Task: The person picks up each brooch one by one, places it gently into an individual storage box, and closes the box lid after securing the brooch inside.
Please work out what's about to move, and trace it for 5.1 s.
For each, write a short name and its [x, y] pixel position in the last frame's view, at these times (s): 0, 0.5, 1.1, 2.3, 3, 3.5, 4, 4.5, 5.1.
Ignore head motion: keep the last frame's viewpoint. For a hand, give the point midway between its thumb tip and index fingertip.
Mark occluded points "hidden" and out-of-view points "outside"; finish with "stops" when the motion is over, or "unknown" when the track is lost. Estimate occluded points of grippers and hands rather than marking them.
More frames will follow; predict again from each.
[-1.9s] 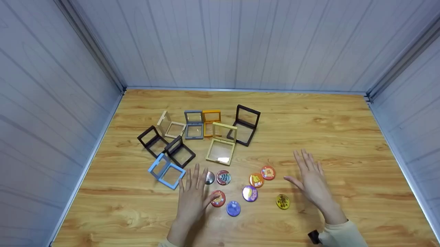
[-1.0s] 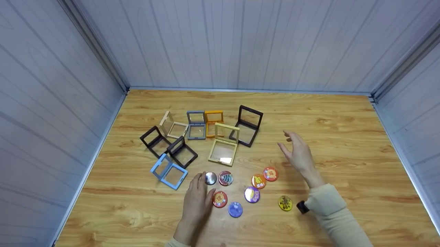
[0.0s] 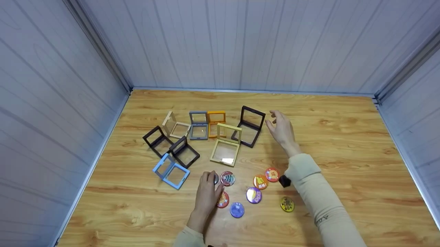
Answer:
large black display box: [249, 128] [249, 128] [249, 127] [253, 127] [260, 134] [262, 141] [263, 147] [265, 151] [265, 151]
red and teal round brooch: [228, 178] [228, 178] [229, 179] [229, 179] [235, 178] [239, 175] [244, 169] [250, 162] [254, 157]
left hand: [217, 177] [226, 176] [229, 176] [229, 178] [235, 177] [239, 173] [243, 167] [249, 161] [254, 155]
right hand: [266, 115] [263, 110] [259, 112] [264, 116] [271, 124] [274, 131] [276, 138] [277, 143] [277, 143]

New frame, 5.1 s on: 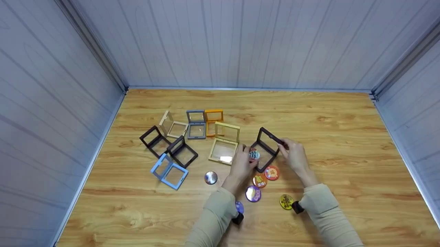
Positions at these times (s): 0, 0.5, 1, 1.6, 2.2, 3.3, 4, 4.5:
right hand: [276, 141] [276, 141] [276, 142] [277, 142] [276, 141] [276, 142] [269, 150] [266, 157]

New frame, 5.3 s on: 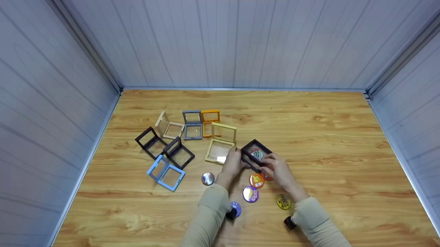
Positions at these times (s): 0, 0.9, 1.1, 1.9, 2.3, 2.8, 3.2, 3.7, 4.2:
large black display box: [256, 155] [256, 155] [256, 155] [256, 155] [257, 156] [258, 152] [265, 148] [275, 145] [287, 145]
red and teal round brooch: [256, 154] [256, 154] [256, 154] [256, 154] [256, 154] [258, 152] [265, 148] [274, 145] [285, 145]
left hand: [244, 159] [244, 160] [244, 160] [244, 160] [243, 157] [239, 155] [229, 165] [216, 176] [217, 190]
right hand: [258, 164] [255, 167] [255, 168] [254, 168] [254, 167] [258, 164] [267, 159] [280, 156] [290, 155]

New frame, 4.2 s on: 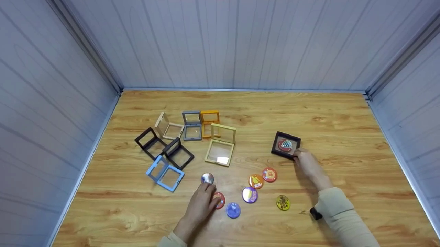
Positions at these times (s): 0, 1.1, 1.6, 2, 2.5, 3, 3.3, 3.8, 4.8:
large black display box: [286, 145] hidden [315, 143] stops
red and teal round brooch: [285, 145] hidden [314, 143] stops
left hand: [216, 191] [218, 199] stops

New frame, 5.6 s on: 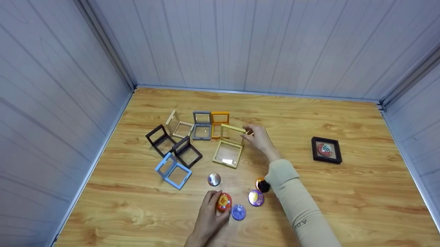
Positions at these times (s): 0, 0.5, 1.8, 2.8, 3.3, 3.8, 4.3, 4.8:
red and yellow round brooch: [224, 202] [224, 201] [231, 186] [236, 180] [242, 174] [245, 168] stops
pale yellow display box: [230, 146] [229, 146] [240, 153] [251, 162] stops
left hand: [224, 199] [225, 198] [231, 183] [236, 177] [242, 171] [245, 166] stops
right hand: [240, 130] [238, 131] [251, 139] [262, 149] stops

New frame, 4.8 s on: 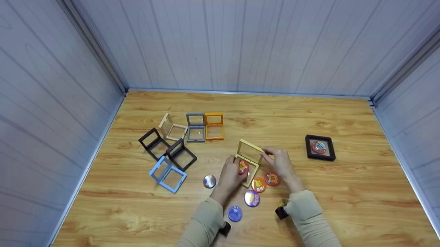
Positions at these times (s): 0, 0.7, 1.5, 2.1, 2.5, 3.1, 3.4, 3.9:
left hand: [242, 165] [242, 165] [227, 172] stops
right hand: [258, 150] [258, 151] [257, 153] [254, 160] [251, 167] [247, 178] [245, 182] [245, 183]

